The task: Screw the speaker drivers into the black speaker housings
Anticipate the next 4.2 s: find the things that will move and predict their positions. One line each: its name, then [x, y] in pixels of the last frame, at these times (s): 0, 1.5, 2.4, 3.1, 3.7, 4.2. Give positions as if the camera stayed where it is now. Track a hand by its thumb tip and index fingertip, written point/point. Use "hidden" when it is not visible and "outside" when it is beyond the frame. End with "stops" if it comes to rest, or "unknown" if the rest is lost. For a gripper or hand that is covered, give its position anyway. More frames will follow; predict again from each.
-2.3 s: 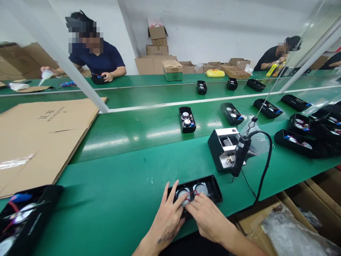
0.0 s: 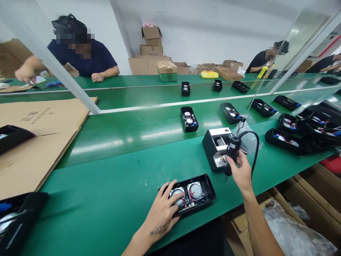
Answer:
black electric screwdriver: [232, 155] hidden [240, 190] [287, 158] [255, 144] [271, 180]
left hand: [182, 218]/[177, 212] [187, 208]/[181, 206] stops

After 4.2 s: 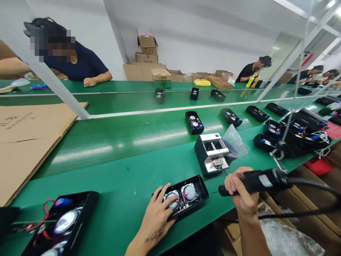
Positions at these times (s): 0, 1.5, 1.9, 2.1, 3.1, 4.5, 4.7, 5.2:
black electric screwdriver: [253, 183] [244, 196] [262, 173] [245, 155] [242, 153] [242, 204] [234, 201] [227, 197]
right hand: [234, 178]/[238, 173] [225, 190]/[228, 187] [241, 161]/[252, 164] [227, 148]/[234, 151] [225, 146]/[232, 149] [220, 199]/[223, 195] [214, 197]/[217, 193] [207, 196]/[211, 191]

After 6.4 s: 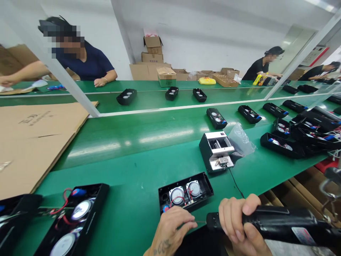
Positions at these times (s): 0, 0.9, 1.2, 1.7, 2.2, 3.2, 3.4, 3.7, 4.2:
black electric screwdriver: [266, 225] [245, 202] [238, 196] [231, 205] [243, 206] [269, 210] [265, 215] [261, 216] [257, 219]
left hand: [193, 222]/[194, 224] [181, 213]/[178, 209] [180, 213]/[179, 210] [181, 213]/[179, 211] [179, 210]/[178, 208] [185, 204]/[187, 209] [190, 219]/[187, 221] [186, 213]/[183, 216] [191, 221]/[187, 223]
right hand: [251, 224]/[248, 218] [227, 195]/[229, 193] [219, 191]/[222, 189] [208, 198]/[213, 201] unknown

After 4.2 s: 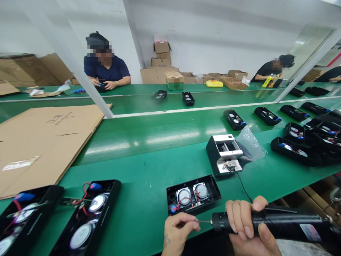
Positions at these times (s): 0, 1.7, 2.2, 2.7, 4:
black electric screwdriver: [269, 223] hidden [273, 198] [222, 169] [229, 162]
left hand: [198, 222]/[195, 224] [187, 213]/[188, 211] [189, 195]/[194, 197] [202, 189]/[206, 192] unknown

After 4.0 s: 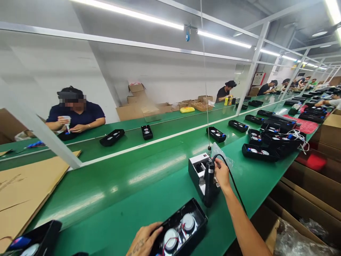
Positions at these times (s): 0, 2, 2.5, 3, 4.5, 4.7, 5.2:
black electric screwdriver: [209, 181] [208, 179] [206, 179] [225, 185] [230, 204] [230, 205] [235, 205]
small silver metal bit sleeve: hidden [216, 212] [207, 228] hidden [197, 229] [198, 231] [199, 233]
right hand: [214, 162]/[212, 162] [216, 214]/[213, 215] [212, 188]/[214, 179] [220, 187]/[221, 186] [220, 199]/[222, 194] [221, 201]/[223, 195] [227, 199]/[228, 194]

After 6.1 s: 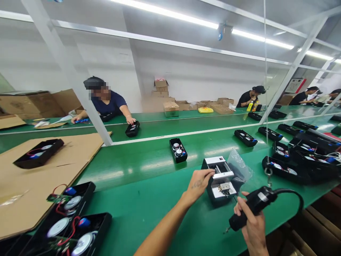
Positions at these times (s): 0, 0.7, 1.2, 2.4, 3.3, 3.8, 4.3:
black electric screwdriver: [251, 208] [237, 194] [229, 187] stops
black speaker housing with two drivers: [85, 240] outside [125, 247] [176, 223] [179, 225] [181, 225] [179, 212]
left hand: [212, 174]/[216, 177] outside [167, 252]/[165, 221] outside/[167, 235] outside/[176, 244] [173, 255]/[174, 249] [174, 242]/[168, 235]

